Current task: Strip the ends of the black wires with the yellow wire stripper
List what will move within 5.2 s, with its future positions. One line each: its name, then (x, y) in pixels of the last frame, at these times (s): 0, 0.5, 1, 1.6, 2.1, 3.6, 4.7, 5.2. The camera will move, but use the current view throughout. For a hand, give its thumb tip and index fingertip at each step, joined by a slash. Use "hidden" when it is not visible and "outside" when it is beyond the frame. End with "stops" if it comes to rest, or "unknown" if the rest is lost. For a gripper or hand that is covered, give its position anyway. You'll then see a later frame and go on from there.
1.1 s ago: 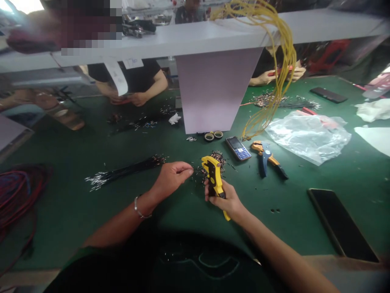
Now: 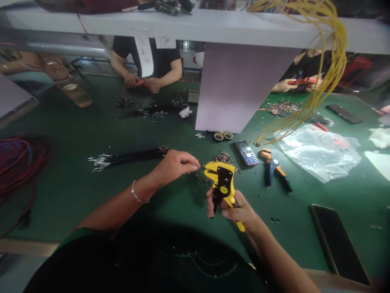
right hand: (223, 216)/(210, 195) (221, 217)/(210, 198) (219, 217)/(213, 206) (213, 215)/(214, 208) (212, 216)/(213, 208) (229, 221)/(216, 202) (228, 220)/(217, 204) (224, 218)/(219, 208)

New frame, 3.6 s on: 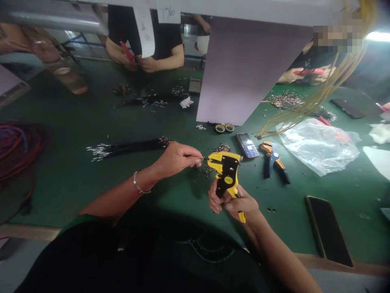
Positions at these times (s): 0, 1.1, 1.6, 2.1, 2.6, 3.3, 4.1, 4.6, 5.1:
yellow and black wire stripper: (228, 179) (230, 181) (230, 181) (230, 178) (232, 174) (226, 176) (242, 169) (241, 170) (236, 168)
thin black wire: (204, 159) (204, 160) (204, 160) (205, 159) (203, 157) (201, 153) (215, 176) (214, 177) (208, 162)
left hand: (201, 159)/(203, 164) (201, 162)/(204, 164) (202, 162)/(203, 165) (201, 160)/(203, 164) (200, 155)/(202, 158) (199, 154)/(200, 156) (208, 179)/(213, 179) (207, 181)/(211, 183) (203, 165)/(204, 168)
right hand: (229, 209)/(217, 192) (228, 209)/(217, 194) (224, 207)/(219, 197) (219, 198)/(219, 190) (223, 197)/(220, 183) (225, 204)/(215, 183) (226, 184)/(228, 175) (225, 184)/(228, 179) (224, 185)/(225, 172)

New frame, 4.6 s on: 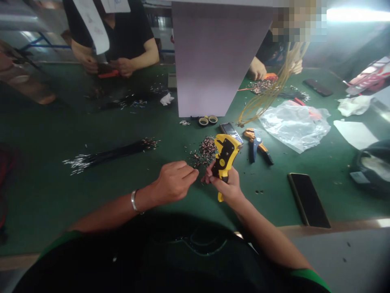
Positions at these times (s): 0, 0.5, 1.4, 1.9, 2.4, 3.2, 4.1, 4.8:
yellow and black wire stripper: (224, 160) (219, 160) (205, 168) (206, 168) (201, 170) (201, 170) (206, 163) (209, 163)
thin black wire: (200, 172) (192, 157) (188, 159) hidden hidden hidden (195, 164) (194, 161)
left hand: (193, 176)/(198, 178) (188, 161)/(190, 164) (182, 161)/(183, 169) (187, 167)/(188, 174) (190, 170)/(191, 179) (191, 170)/(188, 182) (193, 164)/(198, 166) (191, 161)/(194, 163)
right hand: (210, 177)/(213, 172) (210, 178)/(210, 165) (198, 191)/(196, 175) (200, 187)/(198, 176) (204, 184)/(202, 167) (205, 184)/(202, 172) (207, 177)/(208, 174) (204, 177)/(204, 172)

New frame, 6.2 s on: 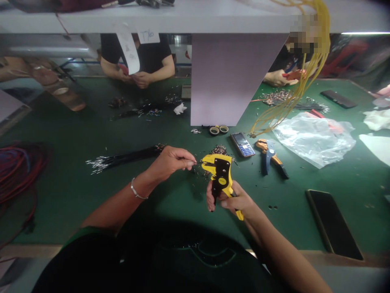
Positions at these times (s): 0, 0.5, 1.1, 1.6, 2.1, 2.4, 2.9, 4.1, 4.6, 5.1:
thin black wire: (197, 163) (197, 164) (197, 163) (197, 164) (196, 165) (196, 164) (196, 162) (195, 163) (191, 157) (188, 148)
left hand: (194, 164)/(196, 163) (194, 165)/(196, 165) (194, 165)/(195, 165) (194, 166)/(196, 165) (195, 166)/(196, 166) (194, 165)/(195, 167) (193, 163)/(194, 166) (193, 162)/(194, 163) (190, 155)/(193, 157) (188, 146)/(195, 145)
right hand: (222, 207)/(210, 191) (221, 207)/(211, 192) (221, 208)/(211, 193) (221, 208)/(210, 193) (218, 207)/(210, 194) (217, 207)/(213, 196) (214, 205)/(213, 198) (213, 203)/(212, 196) (218, 202)/(215, 193) (217, 206)/(215, 196)

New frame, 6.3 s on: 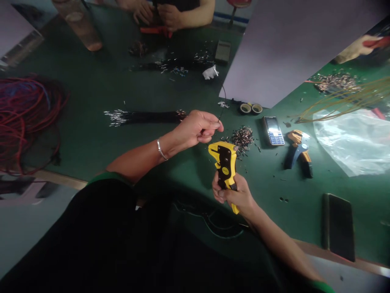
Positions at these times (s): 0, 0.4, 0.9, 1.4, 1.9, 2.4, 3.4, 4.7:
yellow and black wire stripper: (225, 170) (226, 172) (243, 163) (247, 164) (250, 161) (252, 162) (242, 161) (231, 158)
thin black wire: (224, 100) (225, 98) (217, 108) (214, 109) (211, 120) (202, 127) (204, 124) (202, 123)
left hand: (224, 125)/(220, 132) (223, 124)/(219, 130) (223, 117)/(224, 119) (228, 137)/(227, 138) (226, 137)/(224, 135) (225, 135)/(227, 134) (224, 136)/(222, 135) (220, 135)/(217, 133)
right hand: (218, 194)/(219, 185) (218, 194)/(220, 184) (232, 189)/(229, 175) (236, 190)/(232, 175) (242, 191)/(234, 174) (244, 192)/(235, 174) (227, 178)/(229, 172) (221, 174)/(223, 166)

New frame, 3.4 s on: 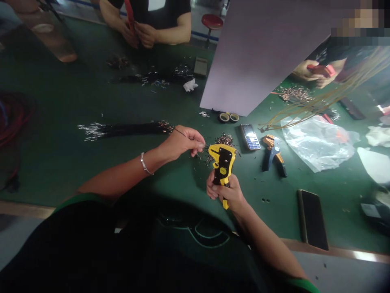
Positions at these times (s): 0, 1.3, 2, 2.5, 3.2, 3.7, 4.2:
yellow and black wire stripper: (223, 170) (214, 167) (221, 165) (229, 161) (220, 163) (195, 177) (203, 182)
thin black wire: (186, 136) (185, 134) (185, 134) (182, 139) (176, 148) (180, 139) (187, 148)
left hand: (206, 147)/(204, 145) (203, 145)/(200, 143) (201, 145)/(199, 144) (202, 142)/(201, 142) (203, 148)/(203, 150) (202, 149)/(200, 151) (208, 160)/(205, 162)
right hand: (212, 188)/(213, 182) (206, 184)/(208, 176) (213, 185)/(213, 176) (220, 178)/(217, 165) (215, 175)/(213, 165) (202, 186)/(202, 175) (215, 176)/(213, 170)

